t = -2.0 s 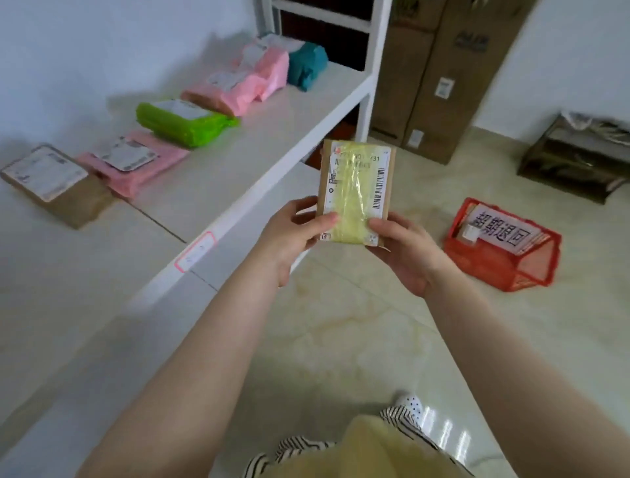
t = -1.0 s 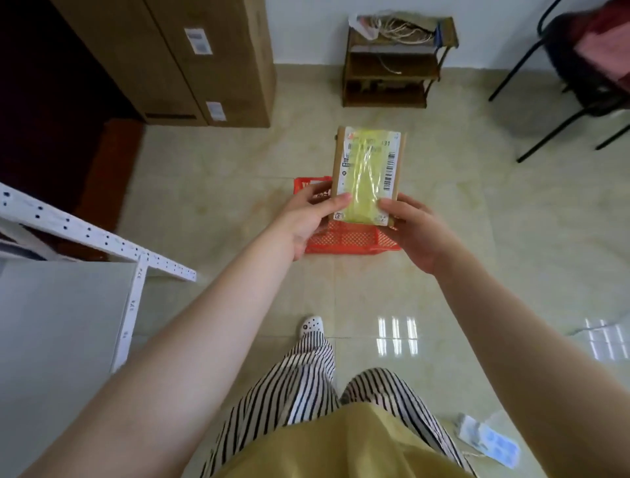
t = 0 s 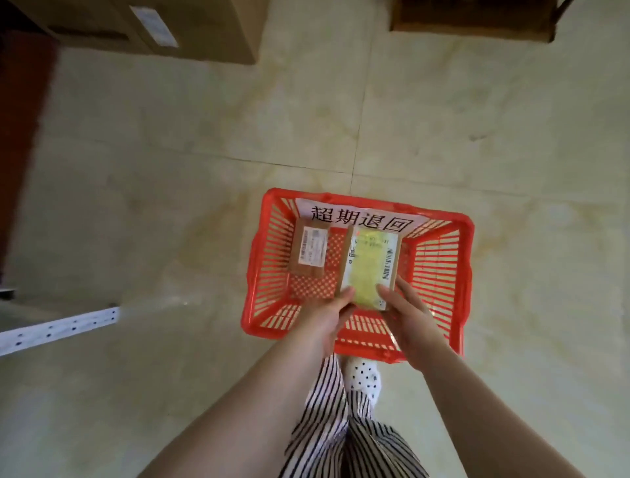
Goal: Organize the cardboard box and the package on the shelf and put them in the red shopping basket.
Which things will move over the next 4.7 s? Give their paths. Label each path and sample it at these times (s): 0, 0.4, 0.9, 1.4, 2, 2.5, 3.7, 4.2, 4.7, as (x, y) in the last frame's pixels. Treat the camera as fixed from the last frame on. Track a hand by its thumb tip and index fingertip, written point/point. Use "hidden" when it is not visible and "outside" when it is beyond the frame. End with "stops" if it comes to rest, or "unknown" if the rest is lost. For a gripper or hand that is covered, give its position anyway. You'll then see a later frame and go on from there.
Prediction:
cardboard box with yellow tape: (370, 268) (350, 255) (342, 253) (340, 253) hidden hidden hidden hidden hidden
left hand: (360, 288)/(353, 299) (342, 269)/(343, 275) (333, 267)/(332, 274) (335, 269)/(333, 282) outside unknown
right hand: (376, 292)/(384, 276) (350, 268)/(358, 259) (343, 267)/(348, 255) (350, 265)/(361, 262) outside/(13, 346) unknown

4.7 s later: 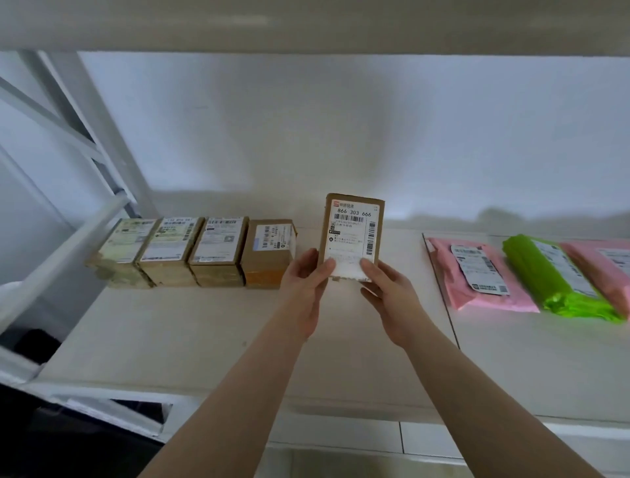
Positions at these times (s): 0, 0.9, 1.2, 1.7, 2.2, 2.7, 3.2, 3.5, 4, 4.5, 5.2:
cardboard box with white label: (351, 237) (342, 240) (328, 244) (319, 248) (317, 250) stops
flat pink package with dark-edged label: (481, 274) (481, 274) (481, 274) (481, 274) (481, 274) (481, 274) (477, 271) (469, 272) (438, 251) (436, 246) (417, 252)
left hand: (335, 267)/(322, 254) (330, 258)/(313, 271) (326, 255)/(324, 270) (320, 254)/(320, 273) (322, 255)/(321, 273) (393, 265)/(392, 272) (489, 268)/(457, 285) (478, 287)/(463, 285) (439, 280)/(426, 269) (429, 279)/(422, 262) (412, 274)/(399, 268)
right hand: (360, 262)/(359, 258) (355, 261)/(352, 257) (340, 252)/(337, 261) (329, 246)/(326, 264) (330, 248)/(328, 265) (399, 248)/(386, 263) (510, 289)/(511, 311) (507, 290)/(515, 309) (477, 269)/(472, 267) (462, 280)/(466, 269) (445, 273)/(451, 267)

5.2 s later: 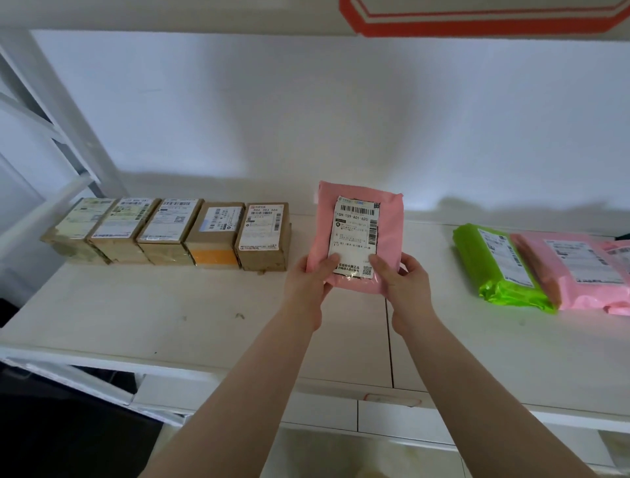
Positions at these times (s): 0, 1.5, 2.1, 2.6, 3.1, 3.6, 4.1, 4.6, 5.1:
flat pink package with dark-edged label: (356, 238) (321, 248) stops
bright green package: (500, 266) (500, 266) (500, 266) (496, 266) (454, 246) (464, 235) (467, 237) (518, 277) outside
left hand: (337, 257)/(330, 251) (322, 263)/(331, 279) (446, 261)/(436, 279) (508, 264)/(479, 277) (455, 259)/(441, 259) (456, 264)/(444, 247) (454, 268)/(443, 248) (500, 305)/(486, 285) outside
right hand: (372, 257)/(383, 252) (336, 251)/(363, 250) (469, 286)/(466, 304) (523, 284)/(517, 297) (498, 258)/(496, 269) (502, 259)/(495, 252) (502, 264)/(498, 255) (562, 313)/(554, 302) outside

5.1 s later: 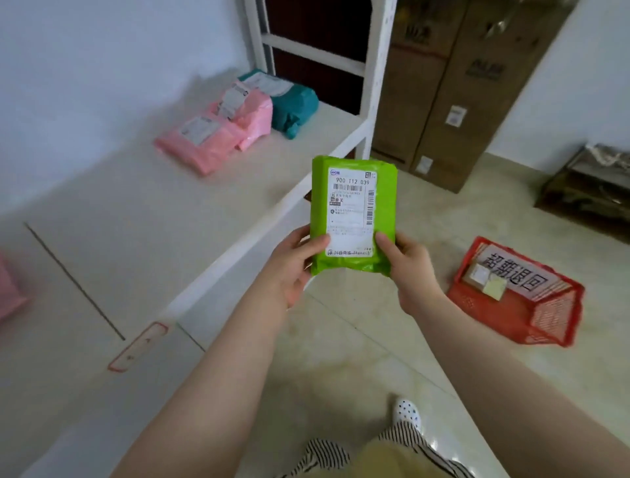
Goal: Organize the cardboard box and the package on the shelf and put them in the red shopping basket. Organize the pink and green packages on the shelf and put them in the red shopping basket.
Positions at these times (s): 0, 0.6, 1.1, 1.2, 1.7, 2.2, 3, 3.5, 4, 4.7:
bright green package: (353, 215) (575, 269) (616, 249) (622, 245) (568, 285) (516, 319) (507, 319) (509, 324) (509, 324) hidden
left hand: (329, 242)/(325, 227) (578, 273)/(577, 266) (629, 238)/(618, 237) outside/(625, 229) (579, 266)/(566, 265) (522, 310)/(515, 309) (515, 309)/(503, 315) (533, 285)/(534, 292) (518, 182)/(522, 180) (273, 185)/(274, 185)
right hand: (377, 237)/(371, 231) (624, 287)/(609, 286) outside outside (600, 282)/(606, 287) (534, 318)/(543, 322) (519, 317)/(514, 323) (550, 293)/(540, 296) (568, 175)/(556, 178) (310, 164)/(304, 171)

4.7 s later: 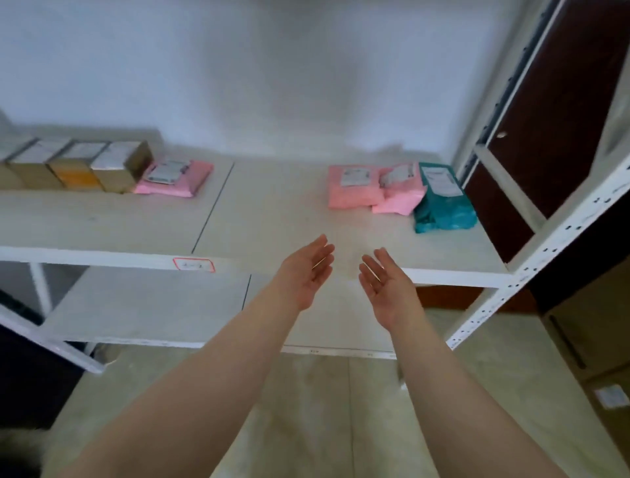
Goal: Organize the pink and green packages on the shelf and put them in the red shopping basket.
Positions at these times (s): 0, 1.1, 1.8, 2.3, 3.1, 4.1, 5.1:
rectangular pink package: (354, 185) (342, 174) (264, 154) (231, 136) (214, 130) (220, 166) (227, 181)
left hand: (327, 240)/(330, 241) (324, 169)/(326, 186) (249, 163)/(252, 168) (215, 155)/(219, 152) (191, 150)/(197, 146) (201, 180)/(205, 187) (246, 173)/(253, 194)
right hand: (375, 251)/(369, 252) (357, 179)/(368, 185) (275, 174)/(284, 169) (246, 159)/(254, 153) (226, 159)/(235, 146) (233, 173)/(239, 175) (262, 162)/(270, 177)

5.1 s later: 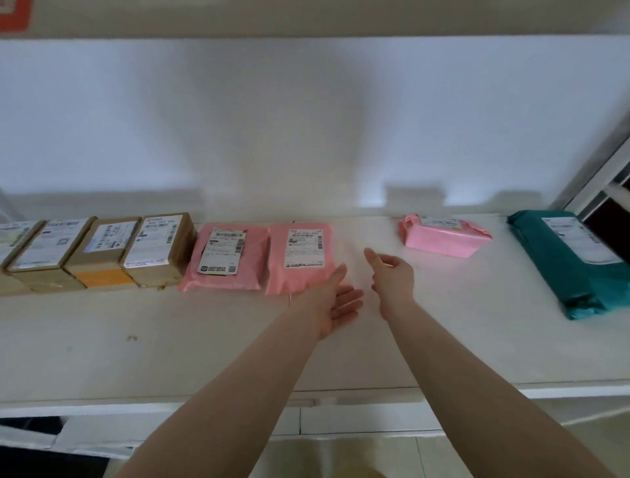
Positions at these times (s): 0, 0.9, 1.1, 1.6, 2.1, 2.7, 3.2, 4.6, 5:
bulky pink package with yellow logo: (444, 236) (442, 231) (430, 227) (417, 248) (401, 242) (411, 224) (416, 242) (406, 237) (411, 219)
left hand: (348, 265)/(355, 290) (450, 227)/(443, 232) (427, 236)/(424, 234) (393, 245)/(396, 240) (376, 197)/(377, 212) (370, 211)/(367, 217) (386, 230)/(382, 233) (370, 237)/(368, 230) (400, 247)/(387, 238)
right hand: (364, 245)/(370, 259) (469, 244)/(471, 240) (449, 250)/(457, 247) (444, 213)/(445, 179) (441, 237)/(430, 230) (454, 221)/(441, 221) (456, 243)/(438, 239) (456, 228)/(442, 225) (413, 238)/(409, 234)

